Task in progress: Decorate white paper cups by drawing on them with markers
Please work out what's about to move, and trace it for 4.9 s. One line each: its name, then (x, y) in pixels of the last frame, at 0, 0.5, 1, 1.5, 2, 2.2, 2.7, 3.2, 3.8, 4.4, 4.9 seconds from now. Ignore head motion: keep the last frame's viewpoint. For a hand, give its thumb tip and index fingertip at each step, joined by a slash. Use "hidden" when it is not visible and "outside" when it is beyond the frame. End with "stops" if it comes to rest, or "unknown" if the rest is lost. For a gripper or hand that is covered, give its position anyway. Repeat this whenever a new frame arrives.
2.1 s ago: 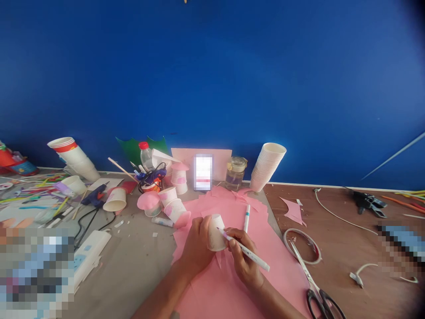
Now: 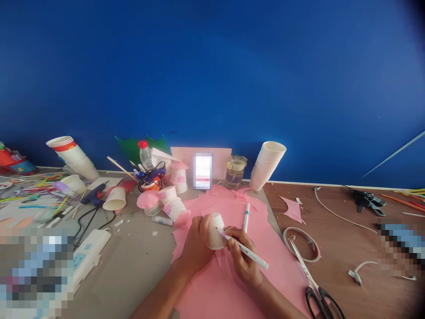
white marker with pink band: (243, 248) (243, 247) (244, 246) (244, 247) (243, 248) (242, 249) (242, 249) (245, 245) (250, 239) (234, 242) (230, 245)
left hand: (216, 235)/(212, 217) (217, 235)/(212, 217) (216, 234)/(213, 219) (213, 233)/(213, 219) (214, 233)/(212, 217) (214, 233)/(212, 217) (213, 233)/(212, 217) (215, 235)/(210, 216) (214, 234)/(210, 217) (214, 234)/(205, 212) (216, 236)/(209, 215)
right hand: (231, 238)/(225, 235) (231, 237)/(225, 233) (232, 236)/(227, 233) (232, 236)/(227, 234) (232, 238)/(225, 235) (231, 239)/(225, 237) (231, 238)/(224, 237) (233, 234)/(227, 234) (241, 229)/(233, 231) (230, 239)/(224, 226) (227, 239)/(219, 232)

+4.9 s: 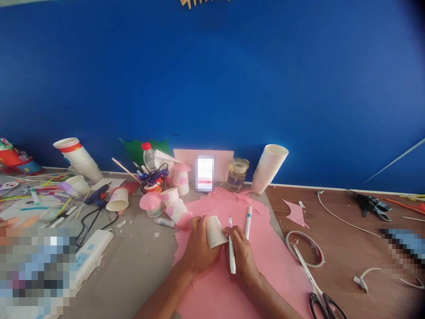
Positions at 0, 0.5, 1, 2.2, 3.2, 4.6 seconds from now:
white marker with pink band: (232, 247) (242, 262) (240, 258) (237, 256) stops
left hand: (218, 238)/(211, 217) (212, 234)/(214, 222) (212, 234)/(213, 219) (212, 235)/(213, 221) (211, 235)/(213, 221) (209, 232)/(213, 219)

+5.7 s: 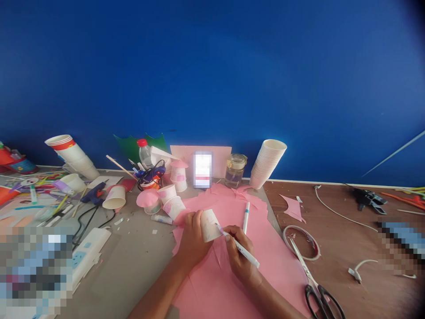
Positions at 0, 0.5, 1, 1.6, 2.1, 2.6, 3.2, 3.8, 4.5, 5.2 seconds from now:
right hand: (229, 235)/(224, 233) (230, 233)/(225, 231) (230, 231)/(225, 230) (230, 228)/(226, 228) (231, 229)/(225, 230) (232, 229)/(226, 230) (238, 230)/(232, 221) (231, 229)/(231, 217) (230, 234)/(230, 221) (225, 241)/(223, 230)

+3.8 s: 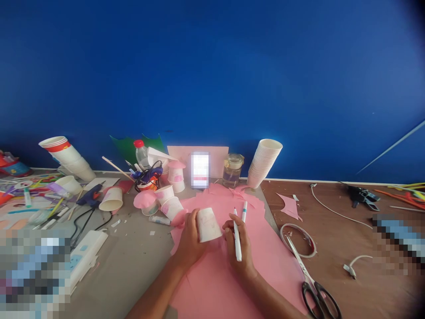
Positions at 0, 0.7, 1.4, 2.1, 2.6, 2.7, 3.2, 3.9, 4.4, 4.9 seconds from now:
white marker with pink band: (237, 237) (235, 240) (230, 248) (229, 253) (227, 253) (227, 254) (223, 266) (222, 269) (224, 264) (227, 272)
left hand: (208, 229)/(201, 211) (206, 227)/(201, 212) (210, 228)/(201, 210) (197, 230)/(198, 211) (191, 221)/(190, 210) (193, 221)/(189, 209) (194, 226)/(201, 220) (197, 229)/(207, 224) (200, 232)/(208, 223) (199, 235)/(210, 230)
right hand: (229, 229)/(228, 217) (228, 233)/(228, 220) (223, 241)/(220, 230) (222, 246)/(219, 234) (221, 247)/(217, 234) (220, 247)/(217, 234) (216, 263)/(208, 241) (215, 270)/(204, 248) (218, 261)/(213, 242) (221, 269)/(208, 249)

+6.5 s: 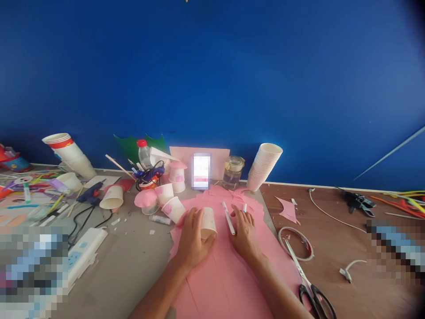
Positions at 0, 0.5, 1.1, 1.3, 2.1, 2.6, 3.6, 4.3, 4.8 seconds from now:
white marker with teal band: (244, 211) (240, 216) (231, 258) (226, 254) (227, 232) (230, 231) (232, 231) stops
left hand: (211, 231)/(204, 210) (206, 235)/(205, 213) (206, 235)/(214, 225) (207, 236)/(217, 233) (210, 239)/(210, 237) (215, 241)/(214, 235) (215, 241)/(210, 242) (230, 242)/(235, 249) (226, 239)/(228, 254)
right hand: (233, 222)/(229, 208) (240, 222)/(240, 210) (224, 245)/(218, 244) (215, 255)/(211, 245) (229, 223)/(226, 235) (231, 221)/(228, 232) (231, 221)/(228, 233) (227, 230)/(221, 241) (229, 225)/(226, 242)

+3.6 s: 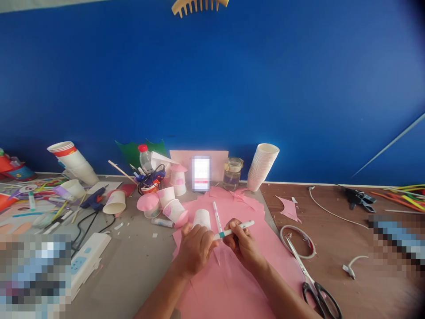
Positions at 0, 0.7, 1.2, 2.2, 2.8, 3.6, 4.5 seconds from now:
white marker with teal band: (233, 230) (234, 229) (233, 227) (227, 225) (230, 224) (235, 221) (232, 232)
left hand: (216, 241)/(212, 242) (232, 242)/(237, 249) (227, 239)/(230, 254) (224, 238)/(224, 250) (226, 234)/(225, 246) (213, 228)/(239, 246) (194, 224)/(193, 210)
right hand: (232, 221)/(230, 233) (228, 230)/(222, 242) (230, 225)/(227, 242) (227, 226)/(220, 238) (230, 226)/(222, 239) (239, 218)/(230, 224) (222, 229)/(220, 223)

